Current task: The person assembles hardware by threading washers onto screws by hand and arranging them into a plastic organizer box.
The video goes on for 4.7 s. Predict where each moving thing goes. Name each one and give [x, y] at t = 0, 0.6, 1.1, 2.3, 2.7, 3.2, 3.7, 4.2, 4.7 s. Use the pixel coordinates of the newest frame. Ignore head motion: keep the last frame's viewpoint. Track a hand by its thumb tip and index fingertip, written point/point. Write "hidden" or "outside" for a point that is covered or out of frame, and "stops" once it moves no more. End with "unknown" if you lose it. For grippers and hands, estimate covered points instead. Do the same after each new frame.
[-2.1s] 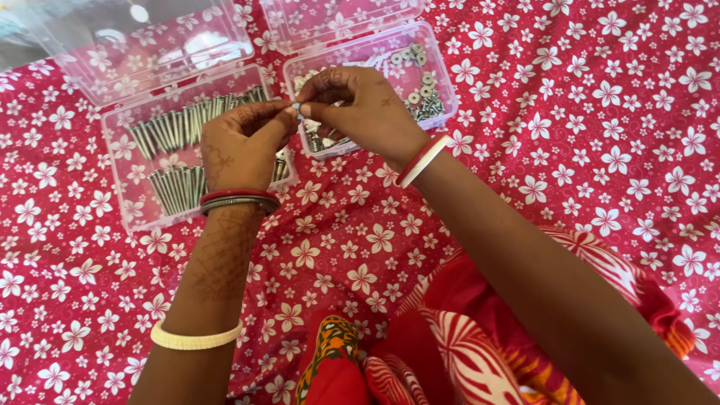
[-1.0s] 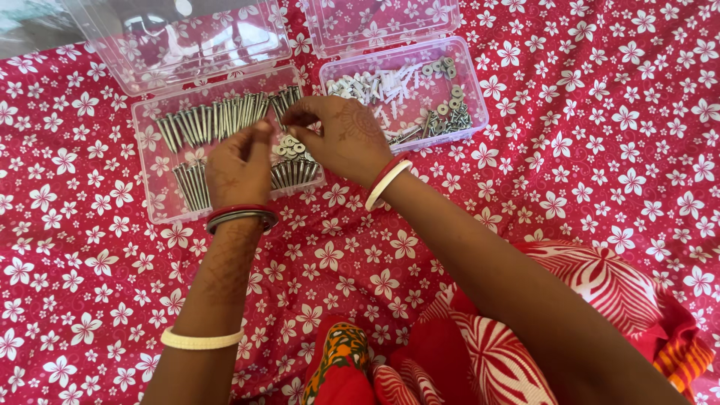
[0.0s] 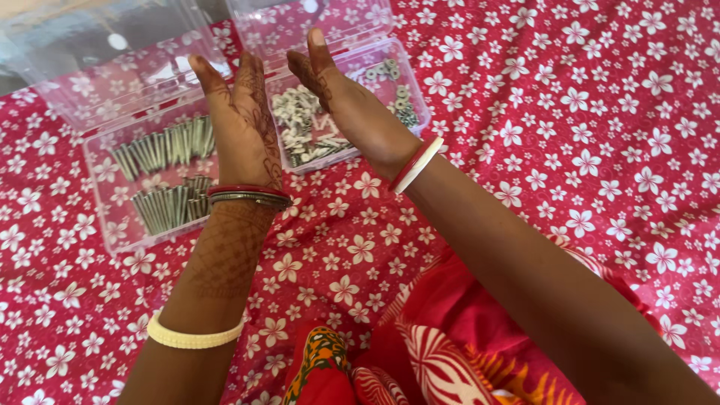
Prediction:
small metal washer: hidden hidden hidden [361, 74] [339, 69] [306, 109] [249, 144] [239, 160] hidden
left hand: [193, 73]/[236, 52] [294, 57]/[306, 50] [351, 72]/[367, 88] [350, 76]/[351, 67] [327, 69]/[329, 67] [293, 108]/[295, 104] [238, 146]/[239, 142] [232, 163]/[226, 163] [125, 137]/[167, 125]
right hand: [322, 49]/[300, 55] [364, 75]/[360, 78] [382, 91]/[387, 87] [375, 72]/[373, 64] [349, 67]/[348, 61] [315, 106]/[309, 100] [253, 143]/[250, 135] [246, 158]/[236, 146] [207, 97]/[219, 89]

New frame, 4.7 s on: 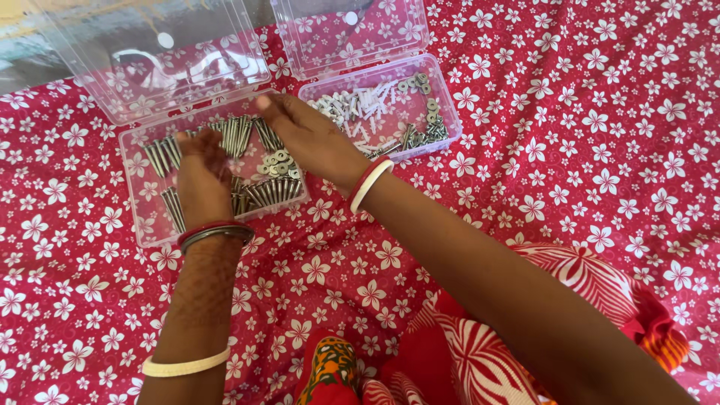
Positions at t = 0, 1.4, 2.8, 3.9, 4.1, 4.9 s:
small metal washer: hidden hidden hidden [393, 77] [384, 73] [292, 132]
left hand: [175, 134]/[209, 125] [326, 70]/[355, 66] [359, 74]/[384, 81] [385, 87]/[385, 78] [376, 79]/[375, 72] [282, 140]/[282, 134]
right hand: [261, 102]/[266, 94] [441, 54]/[410, 56] [420, 88]/[418, 77] [401, 82]/[404, 73] [395, 73]/[395, 66] [298, 133]/[296, 124]

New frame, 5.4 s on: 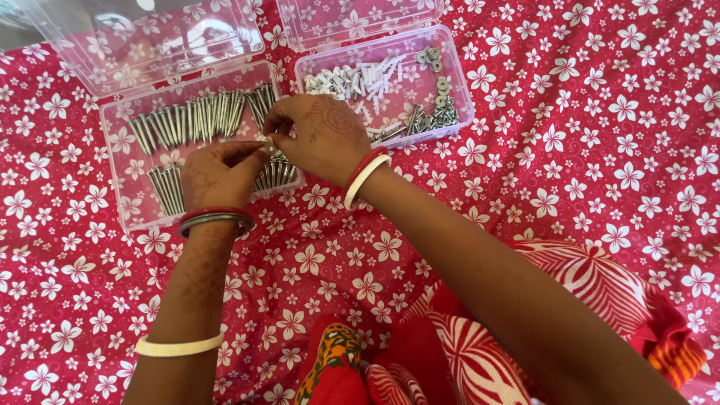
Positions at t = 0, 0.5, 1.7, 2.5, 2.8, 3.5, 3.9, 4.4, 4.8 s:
small metal washer: hidden hidden hidden hidden hidden [405, 70] [387, 51] [372, 62] [353, 85]
left hand: [265, 151]/[257, 146] [225, 130]/[223, 123] [300, 46]/[348, 38] [393, 45]/[419, 68] [386, 46]/[427, 62] [398, 74]/[401, 61] [379, 55]/[379, 53] [362, 65]/[363, 62] [341, 91]/[341, 86]
right hand: [276, 135]/[269, 129] [261, 136]/[262, 126] [462, 10]/[412, 24] [420, 77]/[430, 77] [419, 80]/[425, 84] [415, 66]/[417, 58] [395, 49]/[395, 44] [385, 61]/[381, 55] [366, 84]/[361, 77]

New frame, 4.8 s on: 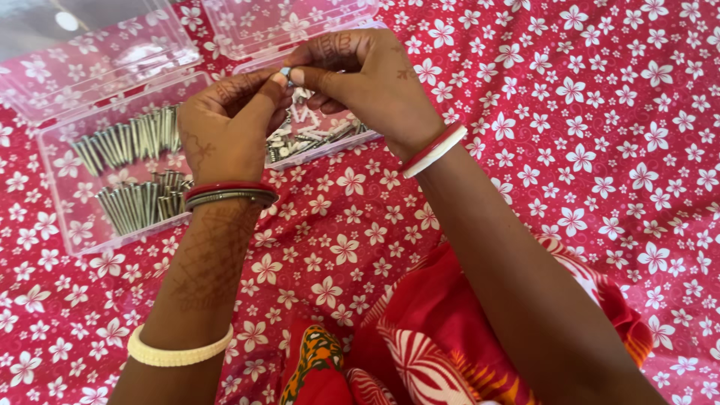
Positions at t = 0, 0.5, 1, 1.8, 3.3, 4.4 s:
small metal washer: [287, 75] [211, 125] [216, 151] hidden hidden hidden
left hand: [274, 82]/[276, 77] [208, 130]/[205, 127] [209, 154]/[201, 150] [69, 140]/[137, 125] [286, 14]/[318, 8] [314, 43]/[355, 56]
right hand: [298, 73]/[294, 66] [215, 125]/[213, 113] [216, 146]/[213, 140] [170, 92]/[165, 112] outside [375, 64]/[378, 69]

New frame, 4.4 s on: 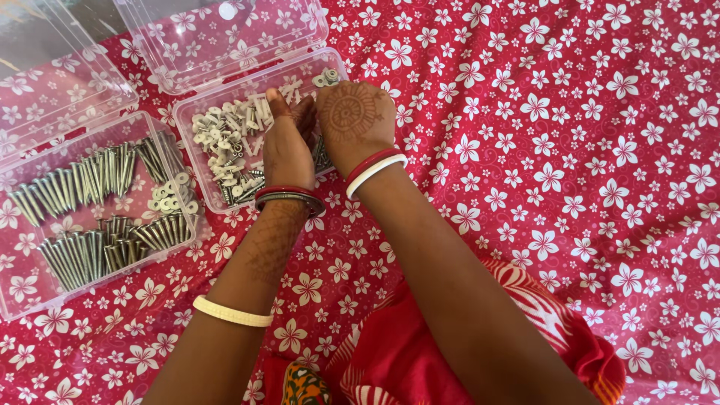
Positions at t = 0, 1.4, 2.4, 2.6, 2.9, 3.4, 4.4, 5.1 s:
small metal washer: hidden [254, 119] [196, 154] [172, 174] [160, 188] [176, 191] hidden hidden
left hand: [266, 94]/[313, 99] [245, 122]/[244, 119] [184, 158]/[187, 152] [162, 178]/[162, 170] [154, 193]/[154, 187] [168, 193]/[163, 189] outside/[90, 122] [100, 98]/[128, 79]
right hand: [331, 106]/[335, 111] [262, 116]/[260, 113] [200, 156]/[199, 147] [173, 174]/[175, 162] [161, 190]/[167, 177] [178, 185]/[177, 180] [148, 103]/[145, 113] [268, 64]/[244, 70]

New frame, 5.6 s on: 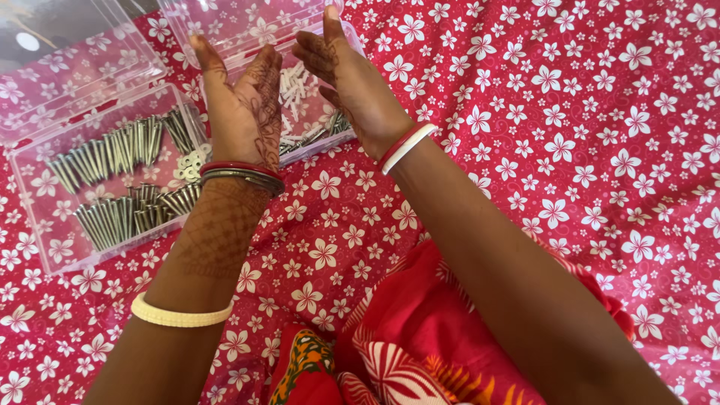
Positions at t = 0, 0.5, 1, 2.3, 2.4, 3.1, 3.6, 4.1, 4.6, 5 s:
small metal washer: hidden hidden hidden [318, 85] [317, 83] [317, 82] [304, 69] [281, 86] [226, 104] [160, 138]
left hand: [184, 46]/[247, 41] [272, 44]/[319, 54] [302, 59]/[315, 95] [313, 88]/[315, 85] [313, 87]/[313, 82] [309, 86]/[307, 82] [298, 73]/[299, 71] [273, 87]/[275, 89] [222, 104]/[224, 105] [154, 143]/[154, 141]
right hand: [337, 18]/[302, 30] [336, 67]/[324, 57] [326, 81]/[336, 85] [327, 80]/[326, 71] [326, 80]/[324, 68] [324, 78]/[325, 70] [312, 67]/[313, 61] [287, 82]/[287, 78] [230, 103]/[233, 97] [164, 134]/[162, 125]

